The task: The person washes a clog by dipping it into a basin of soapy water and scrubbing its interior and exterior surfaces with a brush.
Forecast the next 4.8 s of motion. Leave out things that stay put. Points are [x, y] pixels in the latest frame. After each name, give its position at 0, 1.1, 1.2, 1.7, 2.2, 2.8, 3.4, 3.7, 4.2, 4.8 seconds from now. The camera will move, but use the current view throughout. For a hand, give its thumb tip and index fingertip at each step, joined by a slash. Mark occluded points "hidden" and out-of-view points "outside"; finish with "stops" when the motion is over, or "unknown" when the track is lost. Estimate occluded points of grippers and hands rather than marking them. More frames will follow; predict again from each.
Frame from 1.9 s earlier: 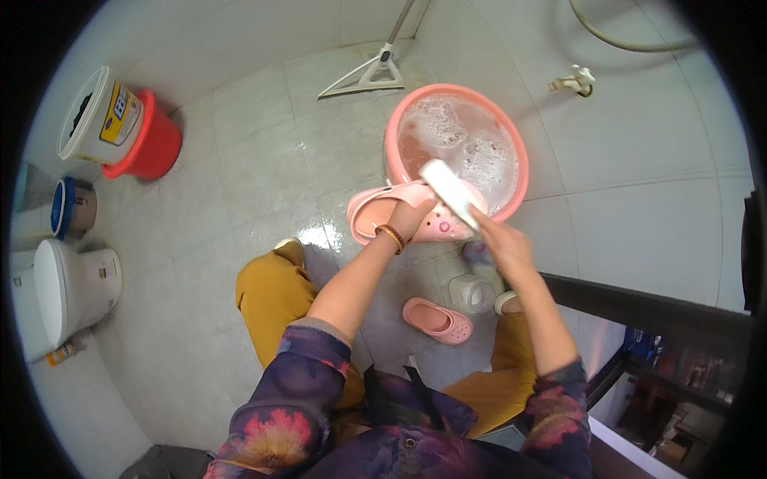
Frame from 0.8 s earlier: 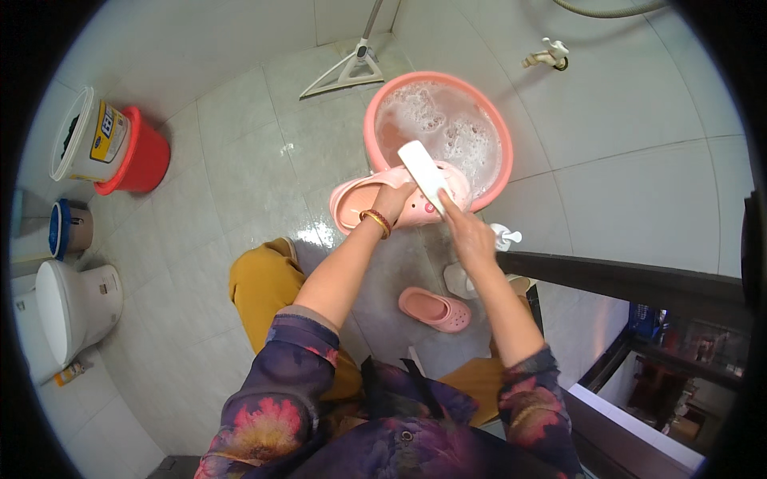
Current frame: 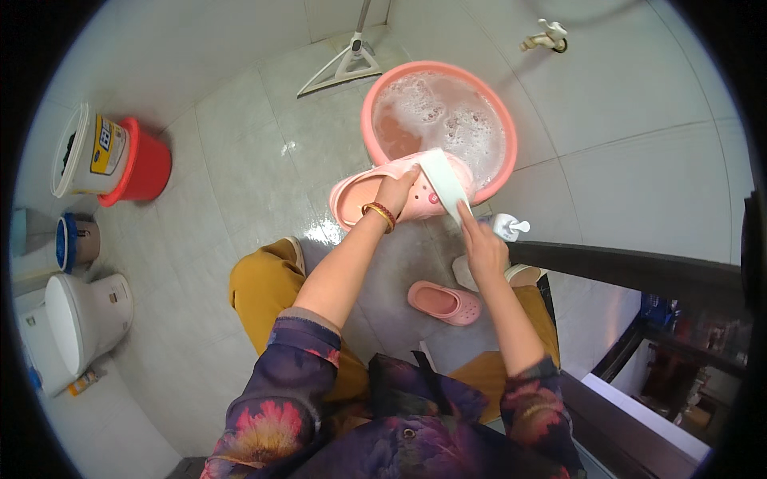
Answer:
white scrub brush: [449, 190] [428, 225] [443, 216] [472, 190] [447, 185] [449, 204] [412, 219] [435, 221] [425, 227] [466, 185]
left hand: [420, 164]/[426, 165] [412, 156]/[416, 164] [414, 157]/[418, 165] [407, 156]/[413, 161] [438, 195]/[437, 182] [436, 185]/[435, 175] [417, 180]/[419, 174] [421, 179]/[420, 172] stops
right hand: [466, 227]/[463, 202] [426, 247]/[438, 226] [437, 237]/[449, 217] [453, 216]/[468, 201] [445, 208]/[459, 189] [446, 220]/[453, 204] [412, 254]/[430, 225] [413, 259]/[432, 230] [409, 254]/[427, 226] [435, 214]/[457, 191]

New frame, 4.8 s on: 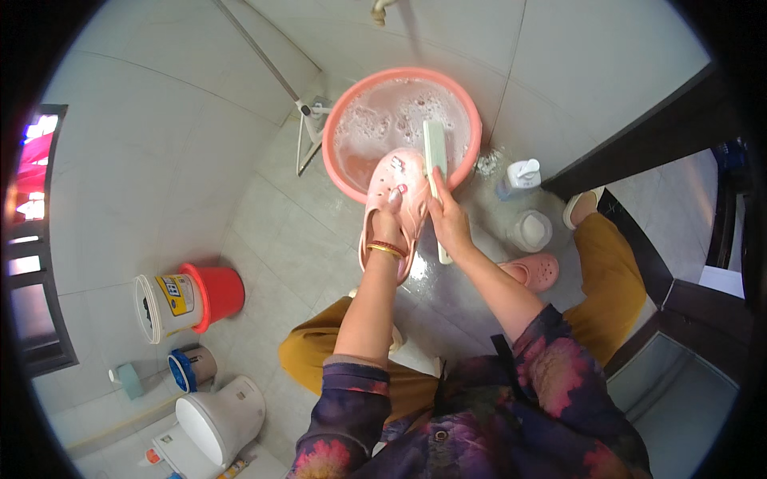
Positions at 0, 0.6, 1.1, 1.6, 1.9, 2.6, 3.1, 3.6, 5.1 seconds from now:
white scrub brush: [437, 171] [439, 247] [434, 232] [434, 184] [422, 234] [427, 201] [432, 229] [443, 223] [401, 167]
right hand: [427, 215]/[432, 182] [433, 265]/[443, 234] [433, 258]/[438, 226] [434, 225]/[435, 193] [433, 261]/[428, 230] [429, 239]/[427, 207] [437, 253]/[439, 220] [442, 249]/[442, 214] [443, 176]/[418, 163]

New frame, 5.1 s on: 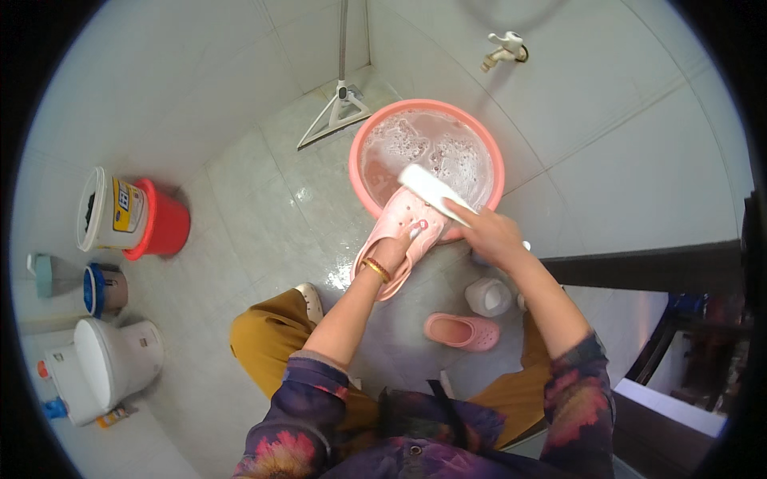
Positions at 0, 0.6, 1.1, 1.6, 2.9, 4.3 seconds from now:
white scrub brush: [440, 198] [459, 190] [410, 212] [413, 221] [445, 213] [382, 215]
left hand: [423, 221]/[418, 200] [430, 222]/[423, 199] [439, 232]/[442, 220] [446, 237]/[453, 222] [434, 231]/[443, 220] [437, 234]/[445, 222]
right hand: [472, 224]/[457, 202] [478, 215]/[463, 189] [456, 223]/[433, 201] [465, 236]/[440, 212] [473, 230]/[444, 207] [445, 237]/[413, 211]

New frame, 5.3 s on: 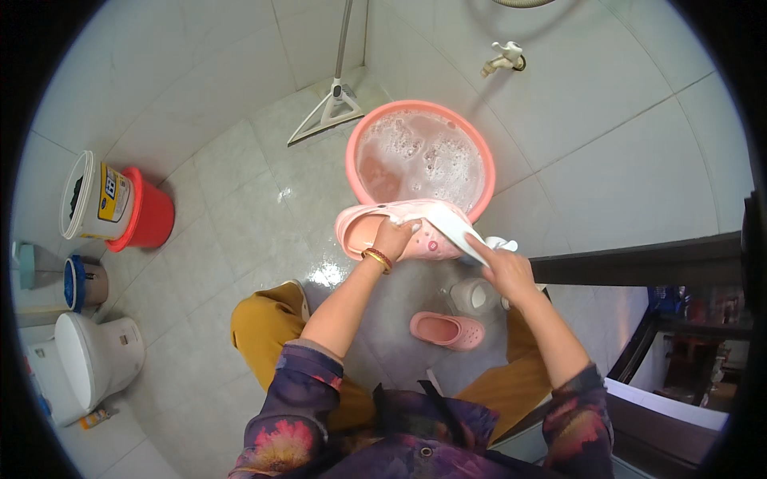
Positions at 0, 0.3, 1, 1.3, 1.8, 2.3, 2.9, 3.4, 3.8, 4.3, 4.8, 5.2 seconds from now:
pink clog with charms: [404, 230] [404, 214] [401, 208] [398, 210] [401, 211] [400, 210] [407, 211] [368, 214] [370, 212] [378, 218] [367, 220] [378, 217]
white scrub brush: [459, 235] [430, 189] [432, 204] [415, 272] [423, 241] [429, 224] [430, 237] [437, 244] [443, 237] [412, 217] [440, 219] [448, 218]
left hand: [418, 220]/[419, 210] [429, 241]/[421, 219] [415, 214]/[410, 199] [408, 213]/[400, 194] [415, 213]/[408, 196] [407, 207]/[403, 195] [424, 266]/[410, 243] [416, 207]/[415, 209] [409, 183]/[422, 200] [402, 183]/[418, 195] [416, 184]/[427, 195] [422, 193]/[420, 194]
right hand: [486, 268]/[469, 234] [449, 228]/[445, 192] [424, 232]/[439, 212] [410, 289]/[425, 266] [414, 272]/[432, 247] [419, 250]/[434, 228] [426, 250]/[441, 227] [434, 272]/[447, 243] [442, 258]/[457, 233] [404, 254]/[418, 225] [433, 241]/[451, 222] [434, 247]/[452, 224]

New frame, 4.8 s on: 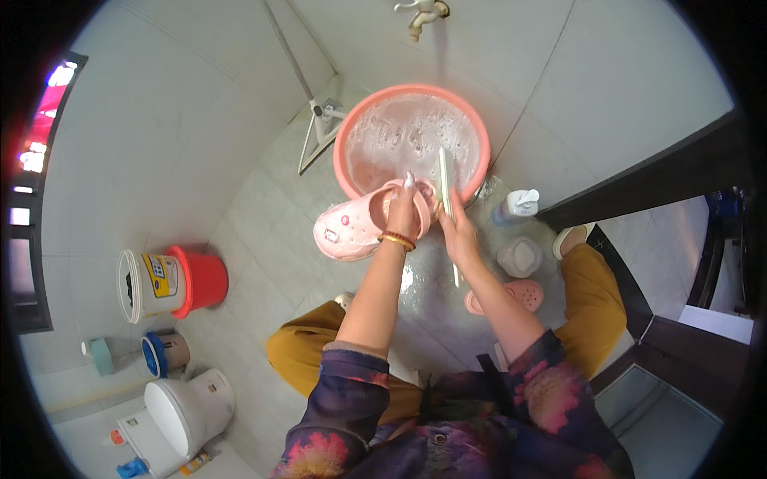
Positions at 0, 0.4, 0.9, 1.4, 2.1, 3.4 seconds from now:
white scrub brush: [447, 195] [454, 192] [434, 223] [431, 233] [441, 176] [432, 202]
left hand: [407, 171]/[424, 177] [416, 178]/[417, 178] [406, 181]/[416, 179] [399, 181]/[411, 178] [407, 178]/[417, 178] [394, 177]/[405, 180]
right hand: [446, 220]/[460, 195] [450, 226]/[461, 196] [443, 251]/[445, 216] [435, 255]/[440, 223] [438, 215]/[451, 186] [431, 232]/[442, 201]

